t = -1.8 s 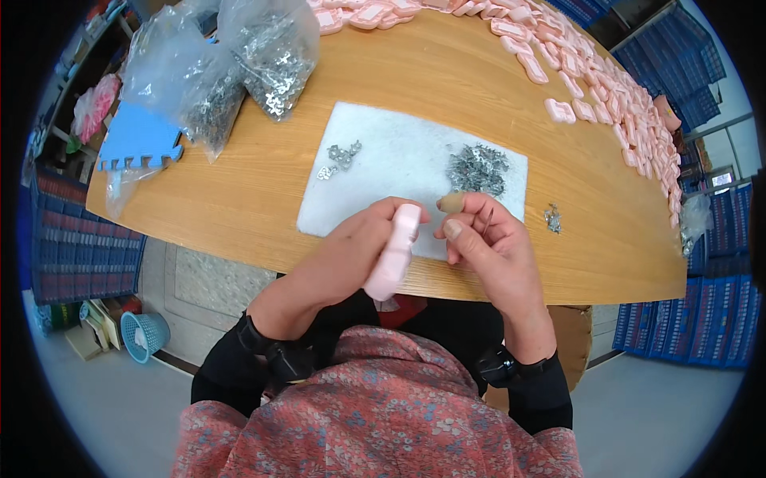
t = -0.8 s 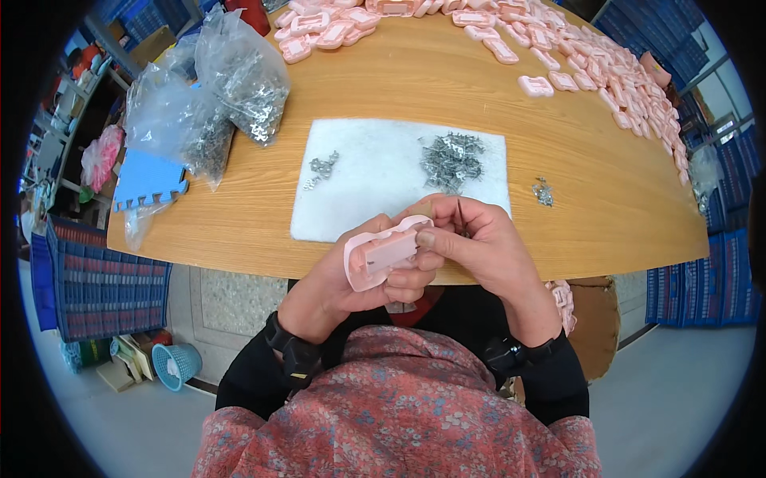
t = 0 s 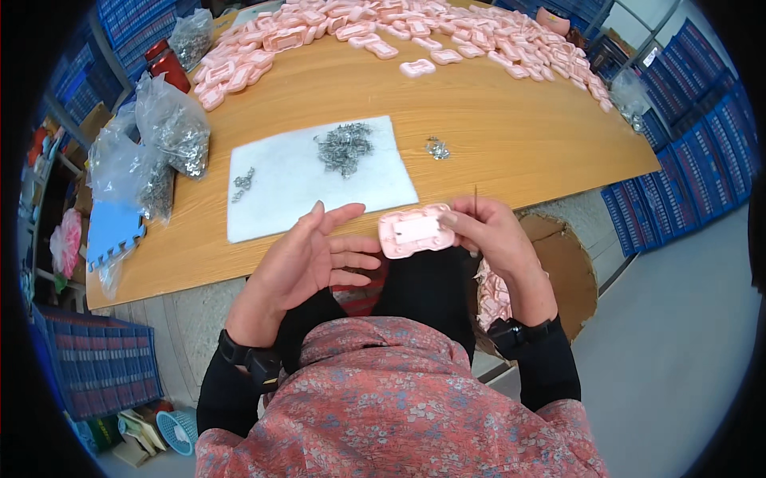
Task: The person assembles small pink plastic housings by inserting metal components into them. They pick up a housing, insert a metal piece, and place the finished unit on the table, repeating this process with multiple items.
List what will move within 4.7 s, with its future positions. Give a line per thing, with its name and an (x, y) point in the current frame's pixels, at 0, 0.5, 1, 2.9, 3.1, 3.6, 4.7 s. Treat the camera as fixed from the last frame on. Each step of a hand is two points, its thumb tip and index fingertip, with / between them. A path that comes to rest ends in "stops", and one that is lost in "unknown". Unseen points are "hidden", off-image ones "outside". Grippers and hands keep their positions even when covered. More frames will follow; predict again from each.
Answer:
pink plastic housing: (416, 231) (544, 266) hidden hidden hidden hidden hidden
pink plastic housing: hidden hidden hidden (417, 90) (427, 194) (352, 188) (338, 194)
thin metal hand tool: (475, 204) hidden hidden hidden hidden hidden (450, 130)
bunch of pink plastic housings: (232, 74) (232, 74) (236, 68) (342, 76) stops
left hand: (317, 199)/(364, 211) (323, 139)/(333, 146) (258, 59)/(225, 56) (422, 111)/(428, 55) (430, 233)/(452, 155) (342, 160)/(372, 159) (345, 178)/(367, 175)
right hand: (450, 214)/(445, 214) (572, 270)/(570, 269) (555, 241)/(553, 244) (523, 205)/(513, 204) (440, 193)/(419, 190) (403, 191)/(404, 178) (444, 140)/(449, 141)

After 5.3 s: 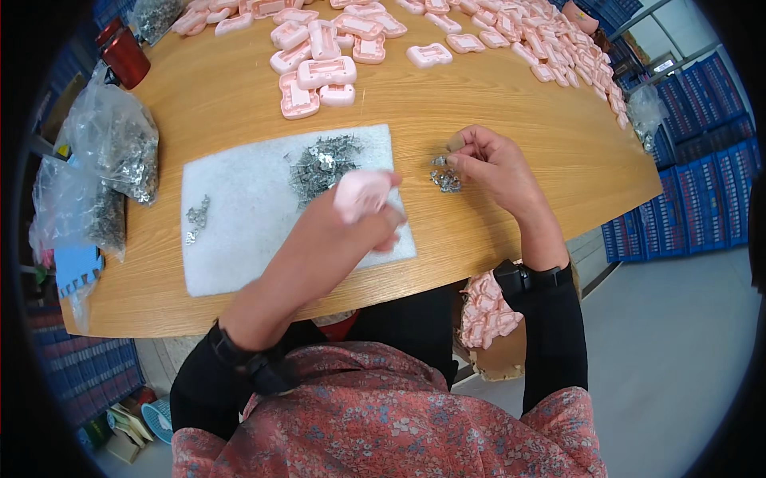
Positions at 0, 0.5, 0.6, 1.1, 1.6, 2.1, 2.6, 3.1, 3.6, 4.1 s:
pink plastic housing: (361, 197) (425, 131) (416, 130) (419, 124) (389, 110) (410, 125) (413, 128) (413, 134) stops
thin metal hand tool: (473, 148) (488, 151) (490, 154) (487, 160) (483, 166) (480, 172) (466, 193) (475, 196) (477, 189) (487, 185)
small metal contact clip: (439, 160) (448, 161) (448, 158) (452, 155) (421, 147) (445, 155) (449, 154) (451, 162) (457, 155) (455, 161)
left hand: (396, 217)/(393, 187) (433, 158)/(430, 133) (441, 155)/(432, 133) (444, 146)/(436, 122) (410, 142)/(403, 119) (444, 150)/(430, 124) (443, 150)/(431, 123) (445, 158)/(433, 127) (452, 157)/(441, 125) (448, 156)/(441, 128)
right hand: (452, 158)/(453, 153) (457, 162)/(464, 152) (458, 163)/(465, 153) (457, 162)/(456, 160) (435, 165)/(440, 145) (454, 165)/(452, 176) (454, 160)/(450, 177) (457, 170)/(451, 182) (463, 167)/(460, 171) (463, 173)/(459, 174)

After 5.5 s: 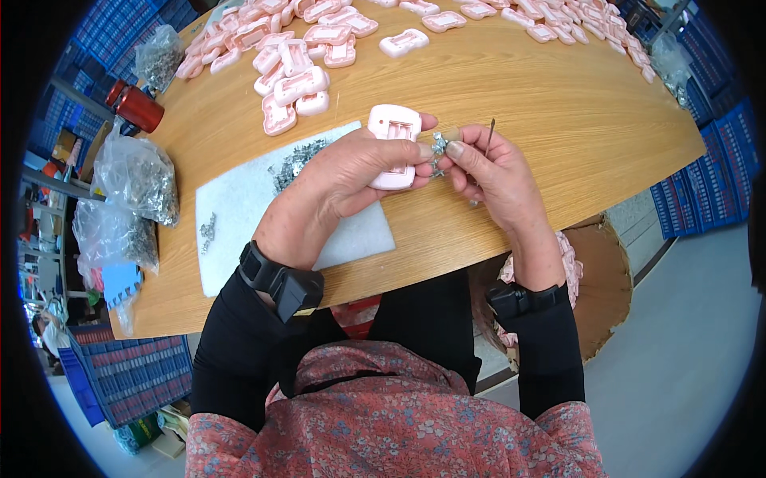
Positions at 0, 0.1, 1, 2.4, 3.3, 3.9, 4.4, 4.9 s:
pink plastic housing: (394, 145) (397, 145) (396, 136) (359, 127) (338, 146) (311, 172) (301, 186) (304, 222)
thin metal hand tool: (486, 151) (486, 155) (478, 159) (469, 128) (435, 68) (424, 79) (406, 126) (376, 211)
small metal contact clip: (439, 145) (442, 147) (444, 152) (445, 125) (354, 75) (354, 75) (341, 172) (298, 237)
left hand: (427, 151)/(429, 128) (429, 152)/(430, 127) (431, 148)/(428, 120) (390, 136)/(386, 115) (370, 158)/(374, 135) (338, 179)/(349, 154) (331, 190)/(339, 163) (329, 239)/(336, 197)
right hand: (455, 142)/(450, 145) (452, 145)/(449, 147) (451, 150)/(447, 153) (462, 134)/(460, 125) (427, 76)/(436, 74) (414, 92)/(416, 83) (386, 169)/(386, 156) (354, 235)/(363, 223)

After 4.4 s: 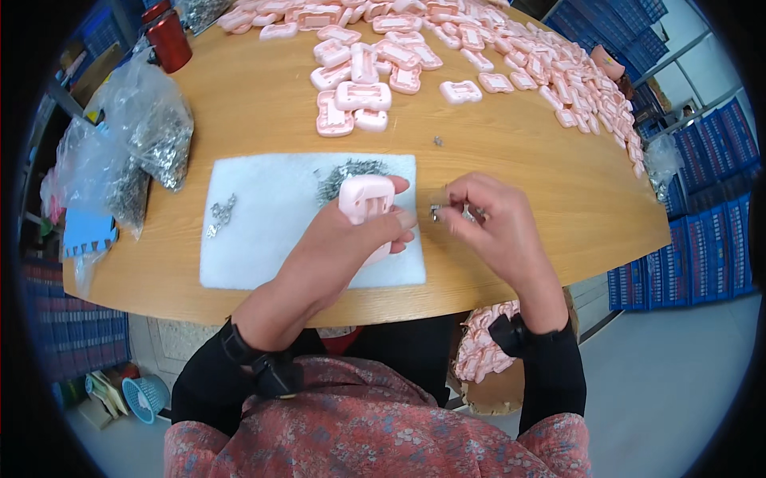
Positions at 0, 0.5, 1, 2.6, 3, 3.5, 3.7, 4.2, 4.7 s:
pink plastic housing: (367, 206) (356, 240) (340, 282) (354, 295) (354, 294) (354, 304) (360, 308) (347, 296) (330, 301)
thin metal hand tool: (459, 177) (434, 250) (400, 263) (411, 282) hidden hidden hidden (442, 270) (412, 275)
small metal contact clip: (434, 213) (385, 263) (335, 273) (352, 281) (341, 284) (347, 295) hidden hidden hidden
left hand: (407, 222)/(406, 194) (387, 265)/(392, 224) (314, 222)/(380, 242) (342, 255)/(383, 255) (339, 257)/(375, 255) (348, 270)/(375, 256) (352, 288)/(371, 265) (344, 271)/(363, 260) (341, 269)/(368, 286)
right hand: (448, 215)/(451, 203) (408, 266)/(415, 256) (373, 267)/(377, 257) (382, 279)/(390, 273) (374, 283)/(375, 275) (380, 286)/(382, 276) (379, 290)/(386, 280) (389, 278)/(390, 266) (360, 284)/(367, 274)

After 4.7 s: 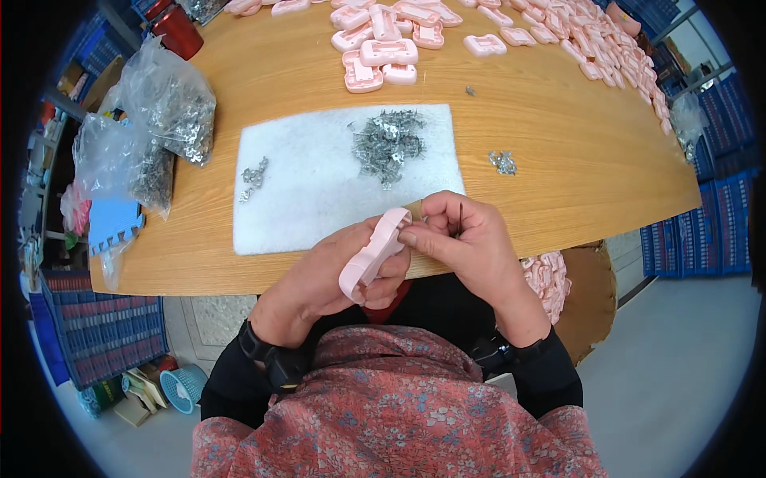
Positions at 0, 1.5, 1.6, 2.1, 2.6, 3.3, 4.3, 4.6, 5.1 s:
pink plastic housing: (375, 253) (377, 270) (340, 289) (274, 246) (284, 237) (333, 235) (353, 247) (358, 247) (330, 247)
thin metal hand tool: (460, 221) (441, 263) (407, 257) (281, 149) (305, 156) (379, 227) hidden hidden hidden
small metal contact clip: hidden hidden hidden (272, 161) (279, 188) (346, 217) hidden hidden hidden
left hand: (385, 216)/(414, 235) (357, 223)/(393, 205) (349, 256)/(392, 236) (246, 211)/(296, 199) (254, 206)/(299, 189) (301, 198)/(349, 188) (344, 229)/(351, 197) (354, 234)/(358, 202) (331, 214)/(363, 218)
right hand: (406, 233)/(412, 224) (406, 280)/(398, 254) (371, 284)/(364, 252) (283, 157)/(283, 149) (284, 187)/(298, 182) (362, 225)/(357, 207) (365, 212)/(368, 190) (371, 220)/(372, 196) (367, 229)/(369, 201)

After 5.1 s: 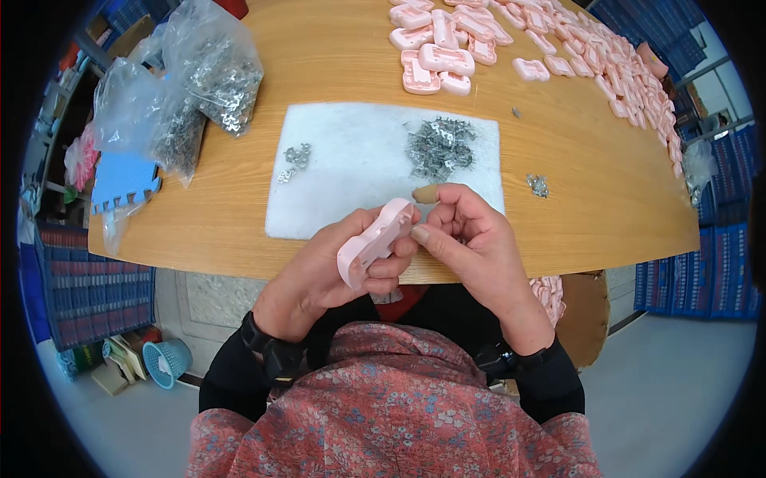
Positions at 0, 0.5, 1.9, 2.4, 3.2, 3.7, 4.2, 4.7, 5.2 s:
pink plastic housing: (376, 243) (380, 248) (311, 253) (348, 245) (402, 204) (408, 214) (416, 233) (424, 245) (427, 247)
thin metal hand tool: hidden (458, 230) hidden hidden (476, 211) (484, 205) (473, 204) (463, 203) (476, 206)
small metal contact clip: hidden hidden (311, 281) (345, 273) hidden hidden hidden hidden hidden
small metal contact clip: hidden hidden hidden (438, 187) (434, 213) (447, 211) (430, 207) hidden hidden
left hand: (381, 210)/(414, 218) (381, 219)/(417, 226) (290, 230)/(340, 212) (338, 215)/(385, 210) (428, 224)/(432, 179) (424, 202)/(438, 183) (401, 187)/(442, 201) (415, 197)/(451, 213) (419, 199)/(450, 207)
right hand: (420, 230)/(423, 203) (414, 237)/(417, 219) (349, 125)/(346, 110) (447, 198)/(456, 188) (450, 222)/(459, 210) (453, 215)/(459, 214) (438, 212)/(441, 202) (434, 208)/(439, 198) (448, 211)/(438, 207)

